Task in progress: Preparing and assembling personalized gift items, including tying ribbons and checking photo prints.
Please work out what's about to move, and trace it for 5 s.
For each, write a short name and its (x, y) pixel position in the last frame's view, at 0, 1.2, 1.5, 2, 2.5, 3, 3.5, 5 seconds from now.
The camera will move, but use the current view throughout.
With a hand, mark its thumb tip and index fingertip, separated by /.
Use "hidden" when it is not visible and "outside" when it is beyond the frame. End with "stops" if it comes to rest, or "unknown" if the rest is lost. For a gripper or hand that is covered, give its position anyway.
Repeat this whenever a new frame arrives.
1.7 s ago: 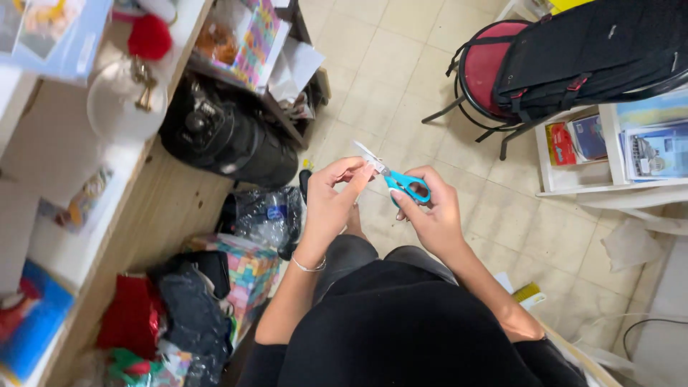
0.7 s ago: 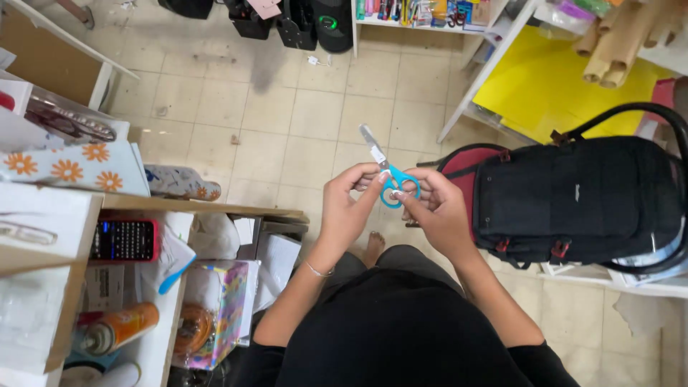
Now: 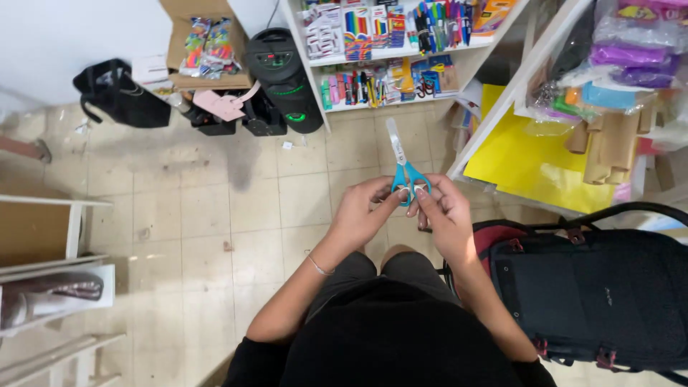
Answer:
blue-handled scissors: (404, 172) (432, 82) (432, 83) (426, 80) (426, 78) hidden hidden hidden
left hand: (406, 194)/(409, 185) (431, 89)/(432, 77) (430, 90)/(432, 76) (420, 92)/(424, 79) (419, 91)/(424, 76) (453, 76)/(466, 66) (555, 2)/outside (684, 168)/outside
right hand: (420, 191)/(414, 179) (434, 91)/(435, 87) (434, 89)/(437, 84) (427, 84)/(430, 78) (426, 86)/(429, 78) (454, 76)/(462, 65) (545, 20)/(581, 1) outside

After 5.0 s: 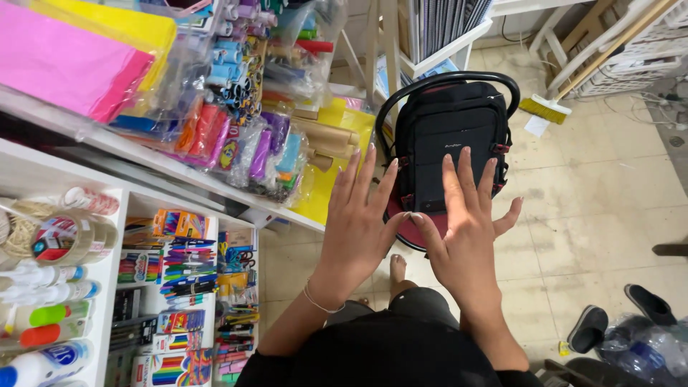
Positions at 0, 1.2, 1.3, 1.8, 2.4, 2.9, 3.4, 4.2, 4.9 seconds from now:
left hand: (411, 209)/(397, 161) (306, 104)/(279, 71) (295, 97)/(267, 66) (298, 91)/(272, 61) (443, 118)/(438, 77) outside outside outside outside
right hand: (413, 209)/(446, 156) (305, 100)/(308, 48) (293, 94)/(295, 43) (293, 91)/(293, 41) (446, 122)/(479, 83) outside outside outside outside

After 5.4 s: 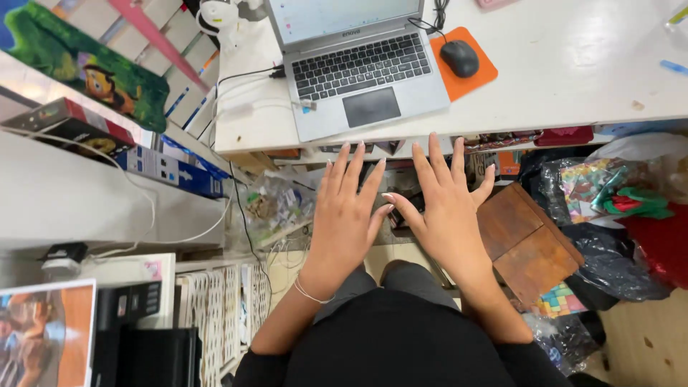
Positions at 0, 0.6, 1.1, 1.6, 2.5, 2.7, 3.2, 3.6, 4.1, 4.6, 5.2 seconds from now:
left hand: (390, 204)/(382, 163) (394, 107)/(392, 66) (456, 118)/(454, 83) (477, 115)/(465, 88) (468, 110)/(464, 87) (467, 109)/(464, 86) (462, 99)/(466, 83) (449, 84)/(454, 57) (455, 127)/(464, 97) (521, 215)/(549, 189) (661, 348)/outside
right hand: (391, 196)/(414, 147) (404, 93)/(432, 58) (449, 65)/(450, 45) (446, 54)/(450, 33) (448, 54)/(453, 32) (449, 55)/(453, 32) (458, 48)/(464, 24) (462, 84)/(477, 57) (476, 155)/(496, 128) (531, 260)/(582, 256) (649, 382)/outside

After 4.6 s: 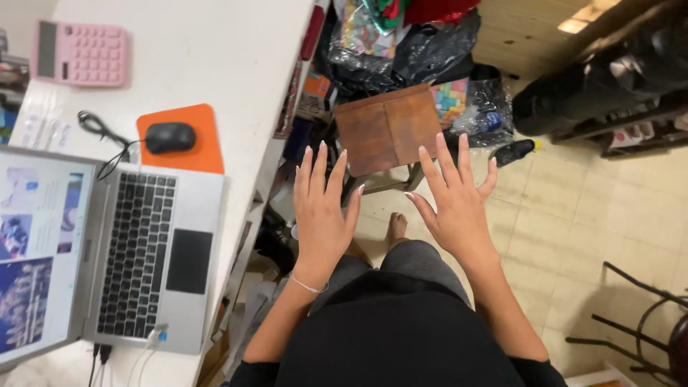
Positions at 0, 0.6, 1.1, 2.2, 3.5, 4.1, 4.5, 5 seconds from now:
stack of small white-bordered photo prints: hidden hidden hidden outside outside (509, 147) (555, 216) (641, 331)
left hand: (361, 186)/(345, 153) (523, 131)/(525, 87) (549, 73)/(555, 32) outside outside (449, 171)/(469, 112) (516, 272)/(496, 201) outside/(579, 334)
right hand: (407, 192)/(420, 148) (545, 142)/(572, 97) (571, 93)/(608, 48) outside outside (535, 155)/(516, 98) (582, 202)/(557, 209) (646, 290)/(625, 357)

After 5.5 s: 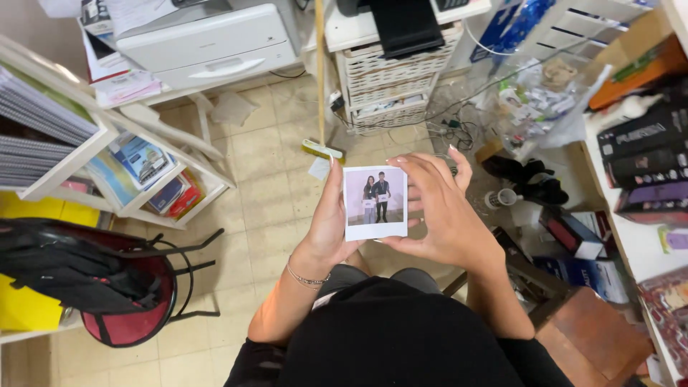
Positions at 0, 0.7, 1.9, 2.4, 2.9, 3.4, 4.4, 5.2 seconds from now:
stack of small white-bordered photo prints: (375, 202) (349, 56) outside outside outside stops
left hand: (336, 159)/(401, 167) (312, 73)/(333, 71) outside outside outside outside outside outside
right hand: (380, 239)/(397, 166) (357, 93)/(359, 17) outside outside outside outside outside outside

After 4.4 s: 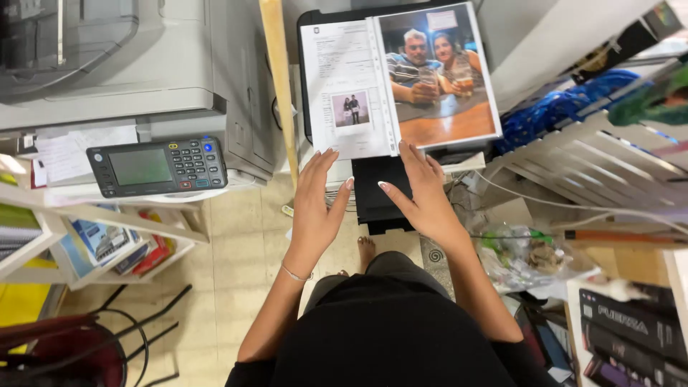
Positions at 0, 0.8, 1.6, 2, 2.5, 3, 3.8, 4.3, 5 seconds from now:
left hand: (350, 184)/(337, 154) (300, 257)/(291, 212) (108, 289)/(122, 231) (106, 283)/(123, 224) (89, 293)/(107, 222) (220, 320)/(253, 197) (386, 382)/(389, 250) (392, 343)/(386, 254) (404, 341)/(401, 257)
right hand: (382, 188)/(400, 145) (461, 256)/(476, 212) outside/(655, 253) (685, 323)/(652, 246) outside/(686, 252) (595, 342)/(558, 212) outside/(405, 266) outside/(402, 295) outside/(432, 322)

